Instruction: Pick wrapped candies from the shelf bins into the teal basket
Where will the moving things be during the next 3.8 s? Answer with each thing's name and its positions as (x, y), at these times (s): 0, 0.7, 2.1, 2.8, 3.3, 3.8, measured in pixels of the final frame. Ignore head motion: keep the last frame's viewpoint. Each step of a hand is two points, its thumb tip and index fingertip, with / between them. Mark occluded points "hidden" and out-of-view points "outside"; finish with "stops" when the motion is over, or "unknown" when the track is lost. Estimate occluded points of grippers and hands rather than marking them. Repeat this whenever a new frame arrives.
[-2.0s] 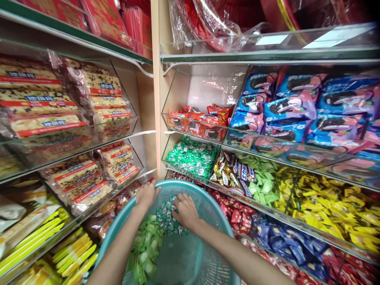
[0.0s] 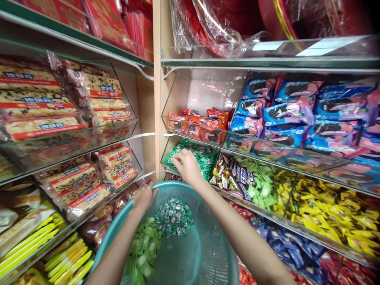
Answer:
handful of green-and-white wrapped candies: (178, 162) (175, 206) hidden hidden hidden hidden
handful of green-and-white wrapped candies: hidden hidden (188, 162) (180, 166) (178, 201) hidden
right hand: (172, 160)/(172, 162) (171, 204)/(174, 208) (184, 162)/(186, 161) (175, 162)/(175, 167) (175, 198)/(179, 204) (167, 183)/(169, 186)

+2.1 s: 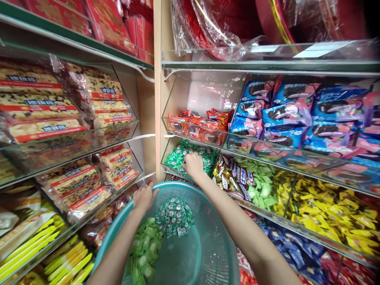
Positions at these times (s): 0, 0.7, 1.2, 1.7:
handful of green-and-white wrapped candies: (188, 163) (180, 167) (178, 203) hidden
right hand: (184, 163)/(186, 162) (175, 163)/(176, 168) (175, 199)/(180, 205) (168, 184)/(169, 188)

